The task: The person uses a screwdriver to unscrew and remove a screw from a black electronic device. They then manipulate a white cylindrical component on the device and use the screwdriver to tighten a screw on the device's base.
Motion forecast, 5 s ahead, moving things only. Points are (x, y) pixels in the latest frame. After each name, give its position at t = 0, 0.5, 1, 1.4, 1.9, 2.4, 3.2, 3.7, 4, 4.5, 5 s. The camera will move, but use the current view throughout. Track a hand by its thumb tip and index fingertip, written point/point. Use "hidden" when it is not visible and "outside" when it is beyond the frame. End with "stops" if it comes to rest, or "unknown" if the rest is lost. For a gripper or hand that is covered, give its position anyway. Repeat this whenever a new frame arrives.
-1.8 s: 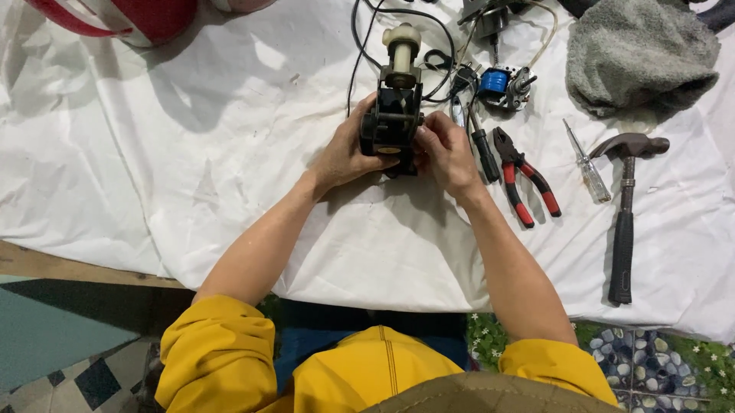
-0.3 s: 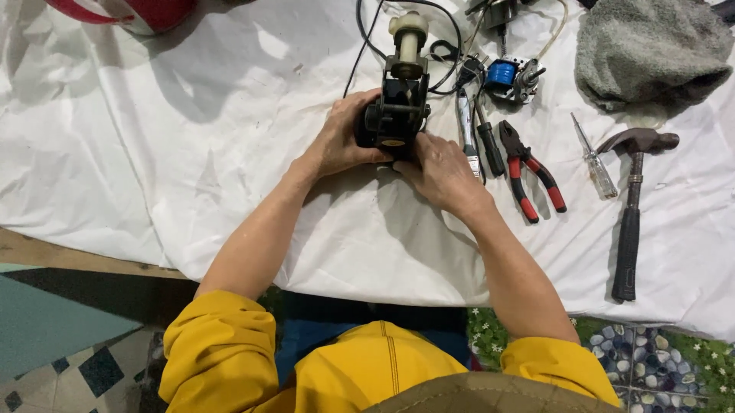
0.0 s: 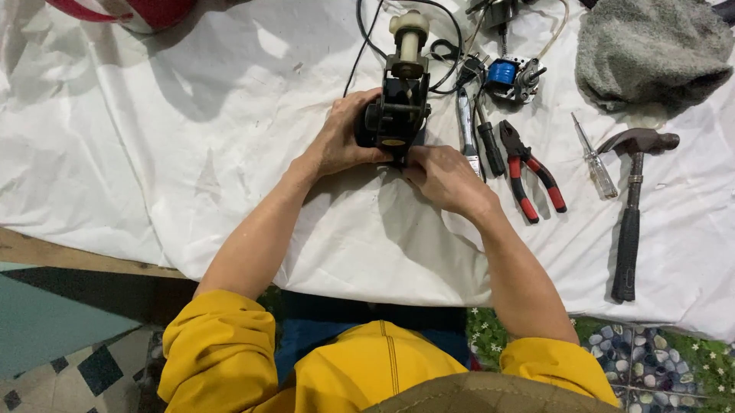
black power cord: (387, 168) (389, 168) (455, 179) (456, 181) (456, 187) (415, 214) (414, 202) stops
right hand: (404, 170)/(409, 174) (401, 178)/(409, 181) (387, 184)/(399, 191) (385, 186)/(400, 194) (384, 194)/(400, 202) (394, 189)/(410, 200) (424, 115)/(422, 126) (420, 120)/(421, 128) stops

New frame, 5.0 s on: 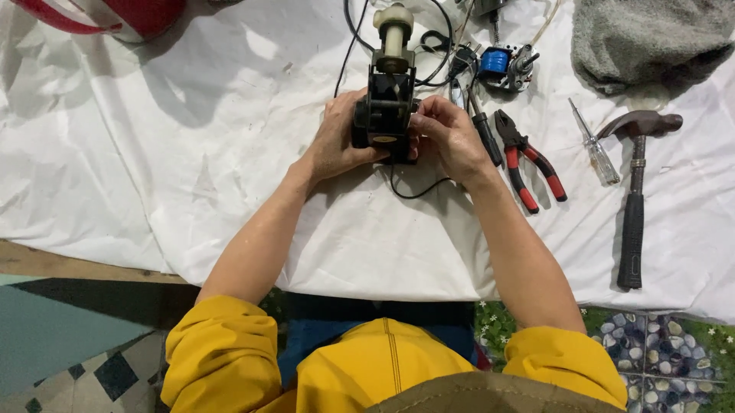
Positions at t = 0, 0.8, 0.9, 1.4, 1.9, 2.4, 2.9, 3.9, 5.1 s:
right hand: (409, 116)/(413, 117) (407, 120)/(414, 127) (406, 120)/(412, 125) (407, 119)/(412, 120) (398, 121)/(400, 108) (414, 124)/(408, 123) (403, 126)/(403, 126) (413, 126)/(415, 130) (414, 133)/(409, 132)

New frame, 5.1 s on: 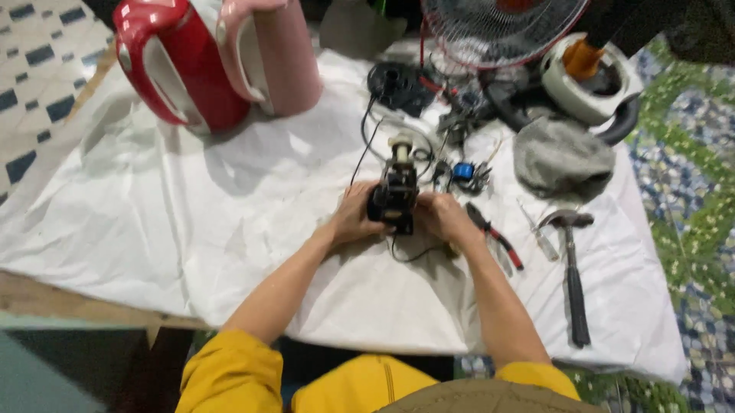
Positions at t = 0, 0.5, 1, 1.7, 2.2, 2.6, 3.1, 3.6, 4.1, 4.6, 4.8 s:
left hand: (391, 230)/(386, 185) (392, 174)/(386, 132) (406, 169)/(404, 134) (398, 145)/(406, 136) (394, 142)/(403, 135) (397, 144)/(395, 134) (395, 146)/(395, 142) stops
right hand: (413, 210)/(409, 209) (430, 170)/(425, 173) (421, 171)/(418, 168) (419, 149)/(411, 146) (414, 147)/(408, 138) (406, 132)/(397, 132) (403, 136)/(399, 142) (392, 151)/(386, 148) (396, 153)/(389, 156) (393, 160)/(387, 164) (395, 161)/(388, 163)

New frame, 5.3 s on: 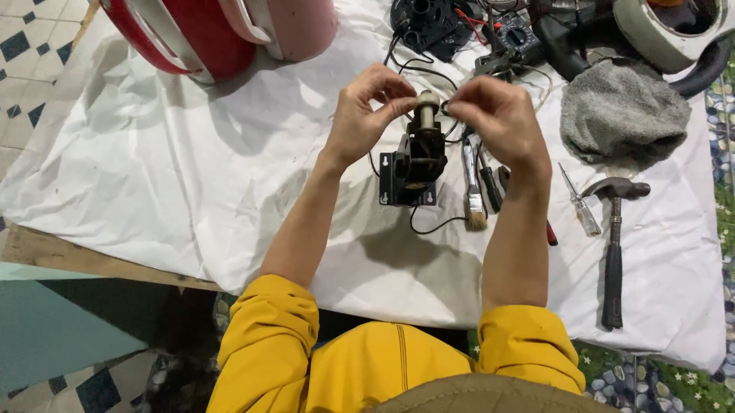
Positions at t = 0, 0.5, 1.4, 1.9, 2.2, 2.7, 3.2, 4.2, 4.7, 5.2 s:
left hand: (419, 103)/(413, 95) (430, 137)/(432, 124) (419, 95)/(435, 85) (412, 109)/(418, 95) (422, 127)/(424, 107) (418, 116)/(422, 120) (416, 114)/(421, 122) (413, 112)/(409, 105) (404, 160)/(403, 154) (401, 153)/(406, 156)
right hand: (451, 110)/(449, 109) (432, 128)/(433, 121) (426, 134)/(421, 127) (429, 139)/(430, 123) (427, 140)/(429, 119) (427, 139)/(428, 119) (426, 138)/(427, 118) (448, 113)/(443, 118) (446, 154)/(448, 172) (443, 158)/(443, 172)

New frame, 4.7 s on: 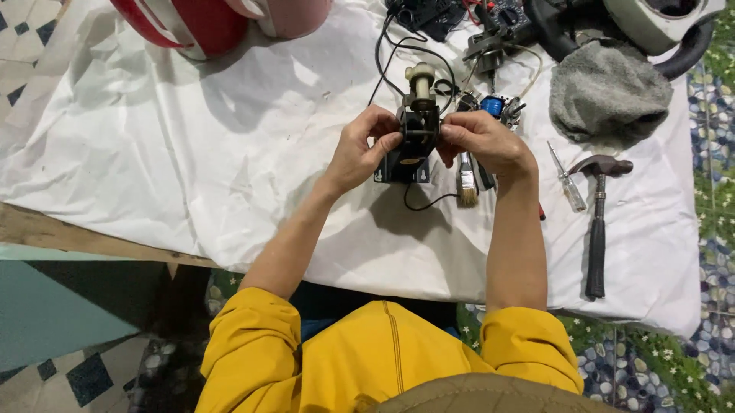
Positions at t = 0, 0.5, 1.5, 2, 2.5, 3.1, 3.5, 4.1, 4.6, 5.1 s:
right hand: (441, 127)/(442, 145) (438, 132)/(437, 145) (440, 125)/(437, 147) (439, 127)/(438, 145) (440, 124)/(440, 146) (442, 127)/(441, 146) (436, 128)/(440, 155) (439, 122)/(438, 141) (440, 125)/(436, 144) (438, 134)/(438, 128)

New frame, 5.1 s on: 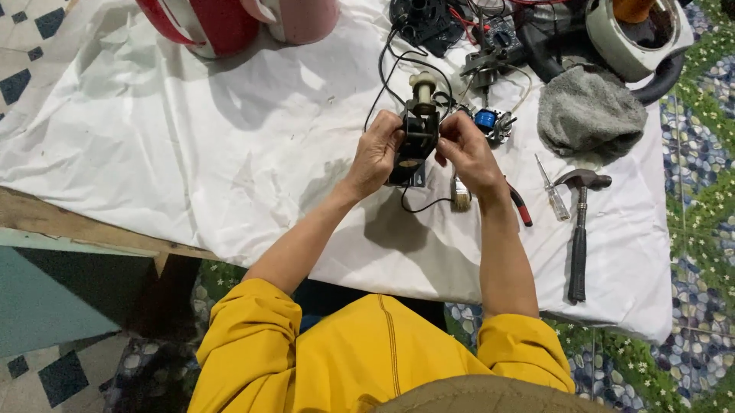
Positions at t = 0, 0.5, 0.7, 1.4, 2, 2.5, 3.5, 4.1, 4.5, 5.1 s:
right hand: (439, 139)/(438, 134) (442, 129)/(439, 146) (436, 134)/(441, 145) (435, 132)/(439, 153) (435, 142)/(439, 140) (435, 134)/(439, 149) (436, 145)/(437, 145) (439, 137)/(436, 143) (437, 149)/(438, 140) (438, 129)/(436, 151)

